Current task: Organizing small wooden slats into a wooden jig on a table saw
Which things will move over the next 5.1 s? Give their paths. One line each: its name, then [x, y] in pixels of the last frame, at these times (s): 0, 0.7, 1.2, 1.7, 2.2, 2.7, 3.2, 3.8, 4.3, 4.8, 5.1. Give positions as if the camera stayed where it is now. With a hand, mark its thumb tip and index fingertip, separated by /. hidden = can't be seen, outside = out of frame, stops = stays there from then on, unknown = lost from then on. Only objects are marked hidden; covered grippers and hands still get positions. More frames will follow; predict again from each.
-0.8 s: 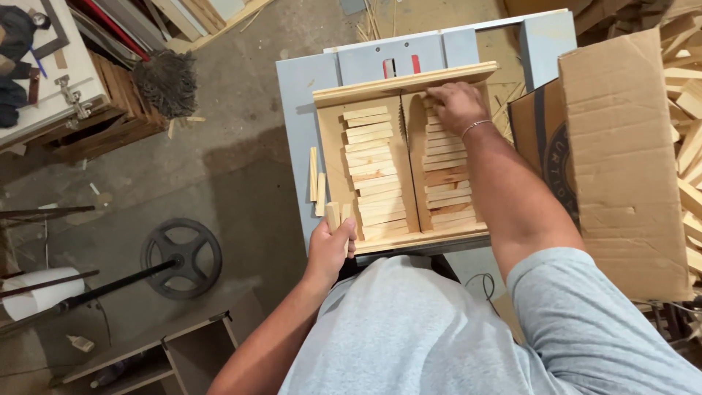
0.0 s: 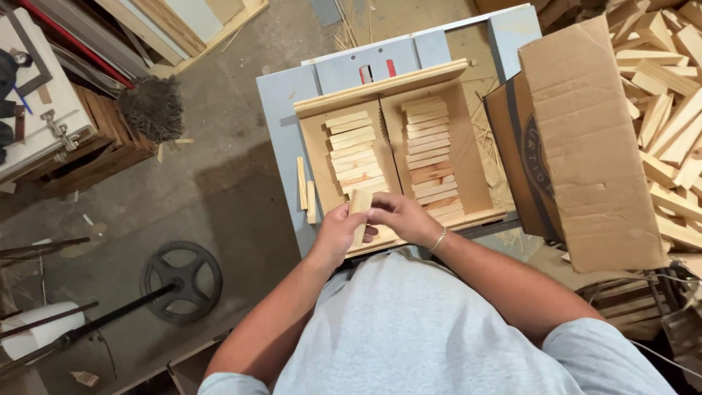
small pale wooden slat: [355, 212] [377, 205] [392, 200] [395, 197] [347, 111] stops
small pale wooden slat: [363, 216] [399, 201] [421, 196] [424, 184] [461, 223] [459, 227] [434, 208] [450, 192] [446, 201] [423, 92] [426, 91]
left hand: [371, 211]/[371, 206] [386, 196]/[398, 195] [406, 209]/[394, 218] [395, 198]/[390, 176] [331, 115]/[325, 119] [318, 119]/[317, 126] [421, 197]/[426, 187] [426, 192]/[430, 187] [446, 207]/[447, 189] [418, 101]/[418, 98] [412, 100]/[413, 98]
right hand: [364, 211]/[364, 210] [413, 184]/[406, 183] [406, 186]/[401, 183] [413, 183]/[405, 176] [451, 202]/[446, 207] [451, 209]/[445, 204] [438, 200]/[433, 188] [465, 207]/[474, 181] [447, 204]/[448, 190] [477, 213]/[482, 202] [485, 226]/[483, 220]

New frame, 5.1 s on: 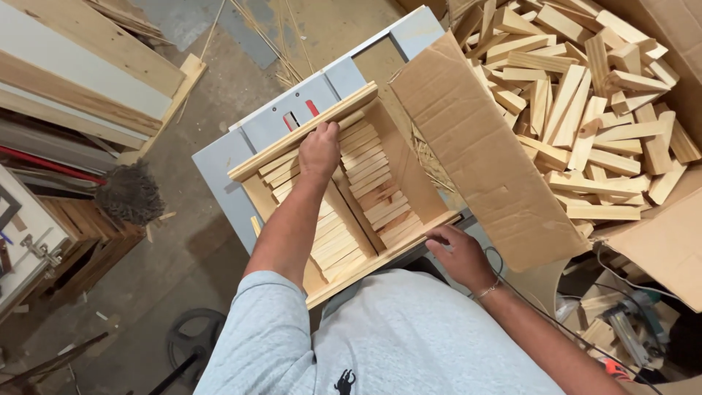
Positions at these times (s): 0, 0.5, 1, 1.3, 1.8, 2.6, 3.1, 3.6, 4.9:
left hand: [334, 136]/[334, 134] [332, 138]/[335, 140] [269, 191]/[258, 181] [282, 228]/[272, 224] [315, 266]/[316, 262] [293, 240]/[297, 236] [288, 230]/[290, 226] [278, 219]/[281, 214] [243, 182]/[254, 175]
right hand: [428, 242]/[426, 236] [413, 240]/[410, 234] [406, 229]/[405, 222] [360, 247]/[356, 238] [356, 244]/[353, 242] [339, 217]/[336, 212] [329, 212]/[326, 209] [316, 205]/[314, 200] [293, 171]/[297, 156]

